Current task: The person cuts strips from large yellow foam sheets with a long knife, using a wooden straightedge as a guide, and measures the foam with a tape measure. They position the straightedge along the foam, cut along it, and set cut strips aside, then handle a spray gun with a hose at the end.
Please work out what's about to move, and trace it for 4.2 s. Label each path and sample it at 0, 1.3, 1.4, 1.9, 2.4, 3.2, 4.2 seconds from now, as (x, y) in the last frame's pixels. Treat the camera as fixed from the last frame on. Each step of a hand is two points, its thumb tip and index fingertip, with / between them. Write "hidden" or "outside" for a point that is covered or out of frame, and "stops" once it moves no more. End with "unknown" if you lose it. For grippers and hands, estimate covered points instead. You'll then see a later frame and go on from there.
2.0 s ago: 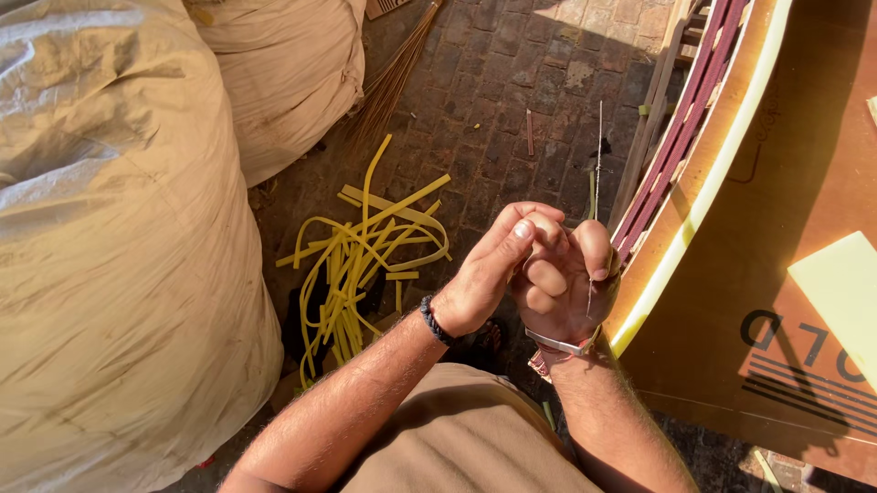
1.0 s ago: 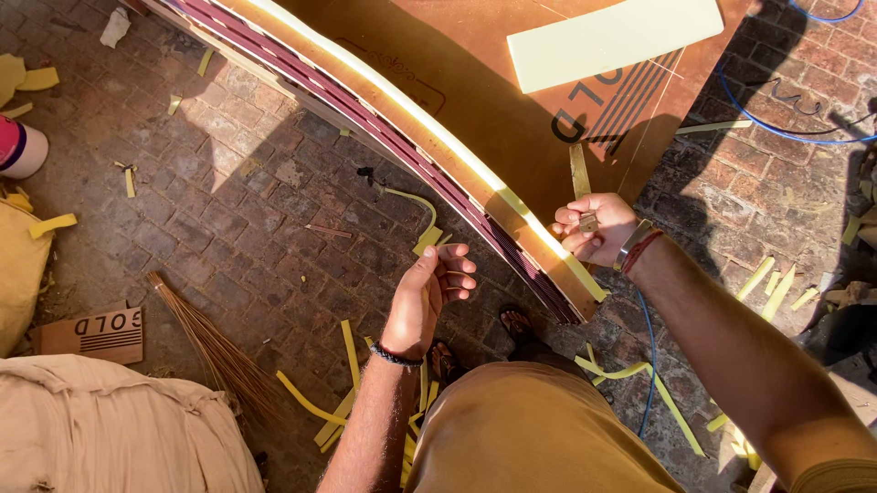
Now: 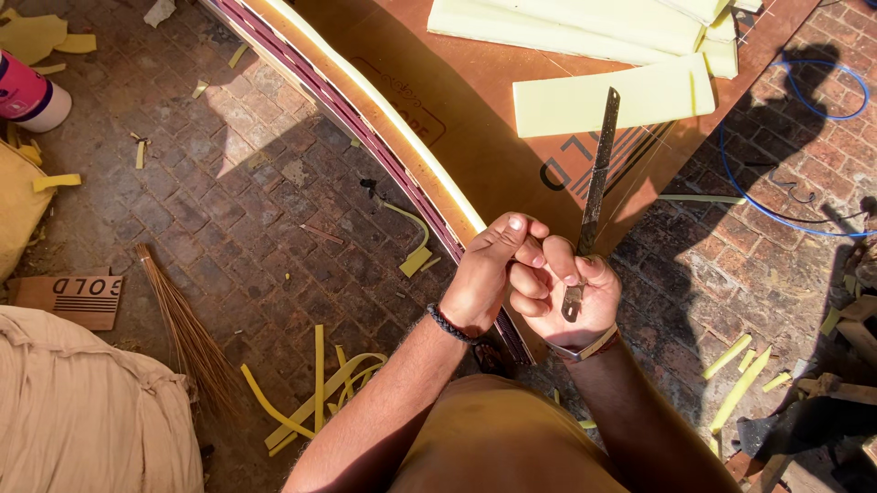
long metal knife blade: (593, 203) (516, 189) (513, 179) (499, 183) (488, 209) (474, 137) (455, 376)
left hand: (512, 214)/(540, 226) (435, 233)/(462, 252) (426, 229)/(457, 248) (377, 219)/(464, 228) (266, 232)/(363, 199) (318, 202)/(379, 175) (480, 289)/(501, 311)
right hand: (588, 261)/(574, 282) (493, 269)/(491, 287) (487, 270)/(485, 285) (489, 271)/(488, 289) (449, 251)/(438, 252) (439, 210)/(417, 228) (385, 349)/(390, 342)

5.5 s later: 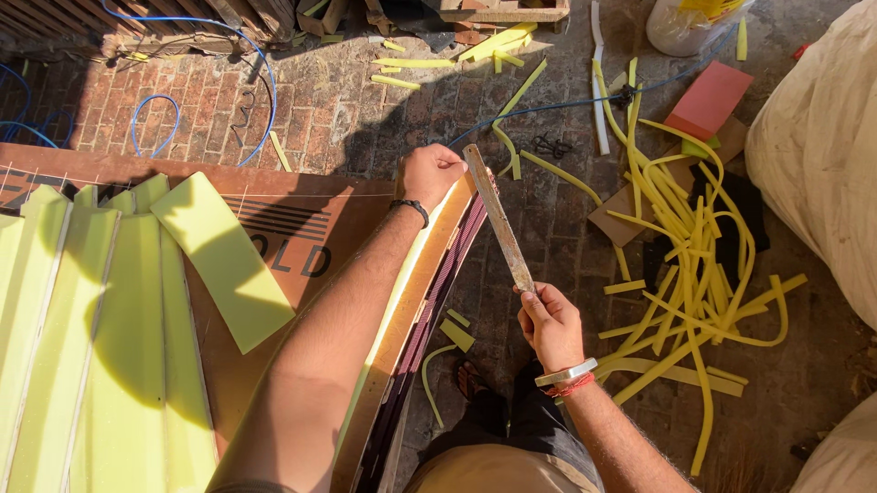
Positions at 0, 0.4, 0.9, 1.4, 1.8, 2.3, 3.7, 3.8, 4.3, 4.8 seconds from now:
long metal knife blade: (500, 223) (492, 236) (472, 244) (436, 222) (434, 242) (432, 276) (383, 448) (368, 407) (362, 450) outside
long thin yellow foam strip: (397, 294) (383, 304) (387, 298) (402, 332) stops
left hand: (466, 168)/(457, 165) (454, 166)/(449, 167) (455, 158)/(451, 159) (409, 201)/(389, 174) (380, 278)/(416, 256) (366, 317)/(407, 283) (315, 481)/(338, 425) (312, 491)/(336, 433) outside/(330, 471) outside
right hand: (527, 292)/(516, 292) (515, 296)/(506, 295) (493, 291)/(485, 292) (465, 284)/(459, 287) (458, 312)/(452, 315) (448, 353)/(443, 355) outside (384, 477)/(381, 476) outside outside

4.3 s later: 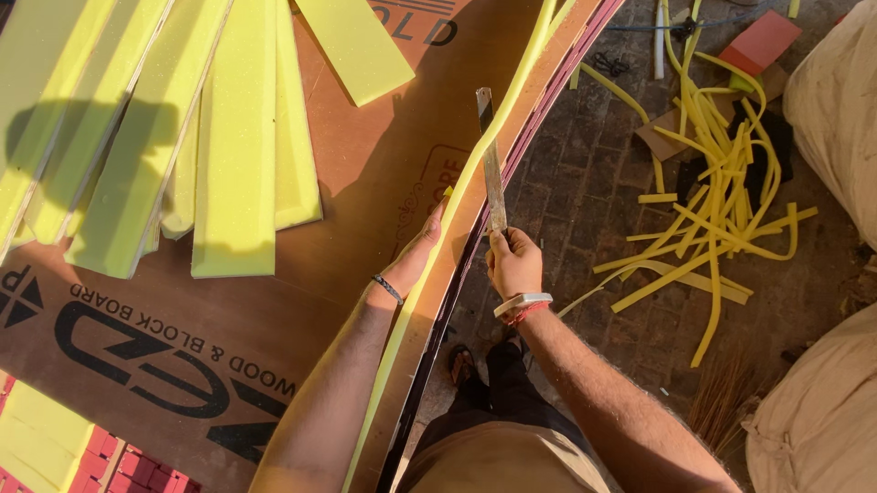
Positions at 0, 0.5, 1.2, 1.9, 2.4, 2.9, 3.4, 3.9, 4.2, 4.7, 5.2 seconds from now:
long metal knife blade: (492, 167) (477, 268) (451, 253) (414, 309) (402, 357) (397, 467) outside outside outside outside outside
long thin yellow foam strip: (455, 203) (455, 203) (455, 203) (455, 203) (455, 203) (455, 203) (455, 203) (455, 203) outside outside outside
left hand: (434, 220)/(447, 197) (422, 245)/(441, 216) (403, 291)/(427, 254) (350, 398)/(365, 349) (330, 440)/(352, 387) outside/(345, 432) outside/(345, 470) outside outside outside outside
right hand: (494, 244)/(487, 249) (482, 315)/(474, 316) (458, 335)/(453, 338) (428, 382)/(426, 389) (416, 428)/(413, 432) outside outside outside outside outside outside

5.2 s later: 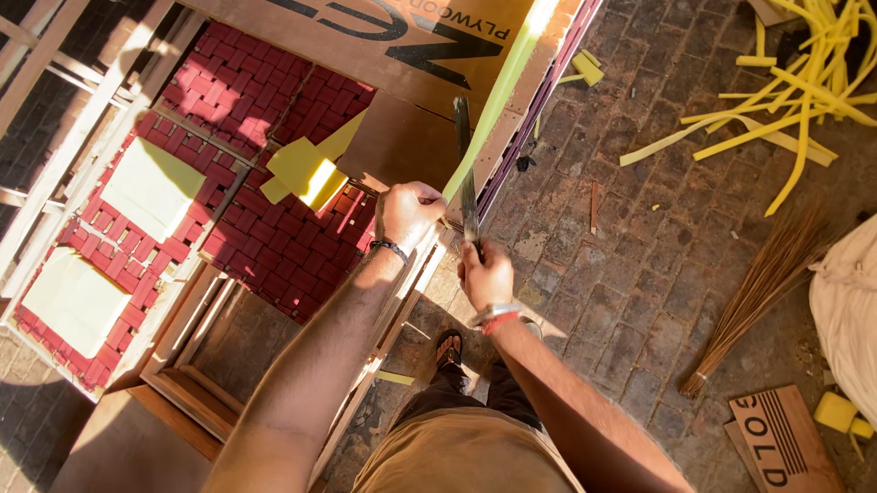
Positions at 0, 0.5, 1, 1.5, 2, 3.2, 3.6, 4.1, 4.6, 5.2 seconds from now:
long metal knife blade: (466, 175) (445, 287) (700, 183) outside outside outside outside outside outside outside
long thin yellow foam strip: (499, 96) (511, 102) (775, 113) (820, 156) (769, 118) hidden hidden hidden hidden hidden
left hand: (443, 201)/(442, 199) (453, 202)/(453, 201) (718, 311)/(718, 300) outside outside outside outside outside outside outside
right hand: (466, 251)/(461, 257) (464, 331)/(460, 334) (662, 314)/(651, 319) outside outside/(876, 124) outside outside outside outside outside

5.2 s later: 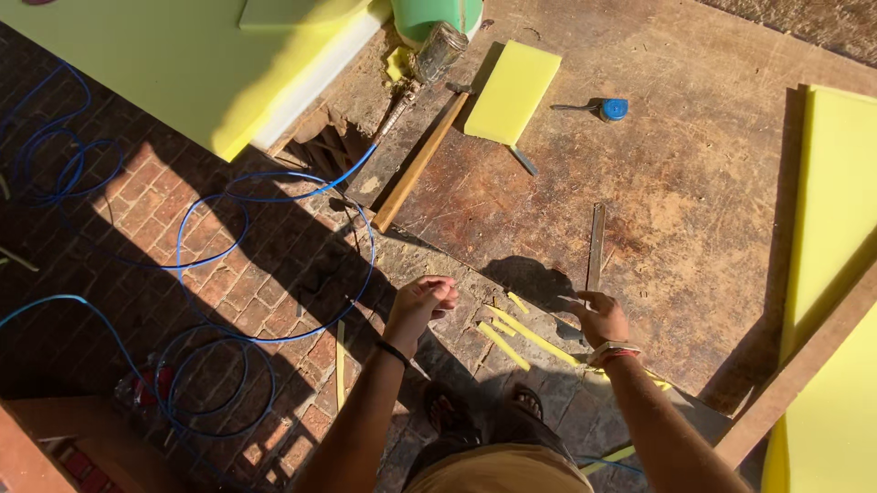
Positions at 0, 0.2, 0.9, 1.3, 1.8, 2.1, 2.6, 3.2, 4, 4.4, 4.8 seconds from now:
long metal knife blade: (596, 253) (595, 248) (583, 272) stops
blue tape measure: (612, 108) (612, 108) (591, 105) (285, 394) outside outside outside outside outside outside outside
left hand: (445, 286)/(451, 283) (459, 273)/(456, 276) (429, 246)/(426, 247) (300, 397)/(295, 384) outside outside outside outside outside outside outside
right hand: (571, 304)/(580, 292) (565, 262)/(576, 250) (579, 132)/(592, 113) (324, 369)/(303, 361) outside outside outside outside outside outside outside

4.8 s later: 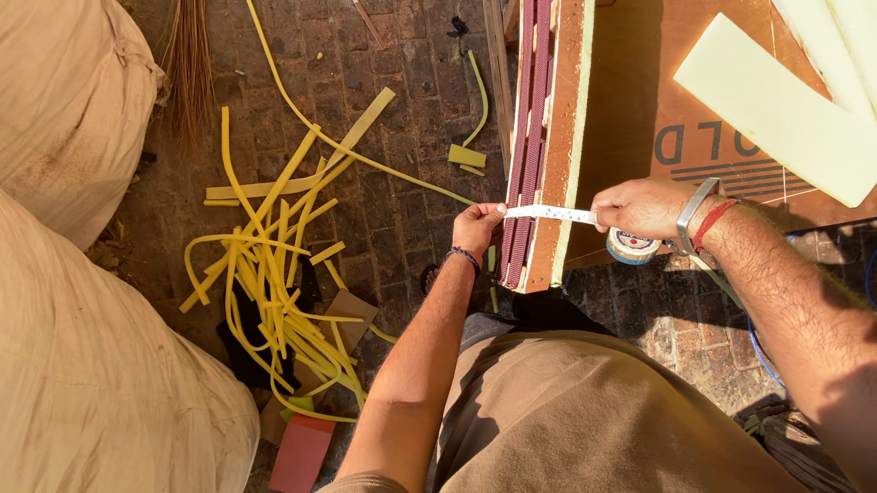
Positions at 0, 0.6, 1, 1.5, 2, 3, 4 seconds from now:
blue tape measure: (632, 244) (616, 229) (562, 186) (497, 299) outside outside outside
left hand: (507, 199)/(507, 207) (444, 177)/(439, 180) (395, 197)/(385, 190) (852, 463)/(844, 435) unknown
right hand: (602, 218)/(608, 233) (583, 206)/(580, 215) (531, 168)/(531, 188) (459, 313)/(474, 321) outside outside outside

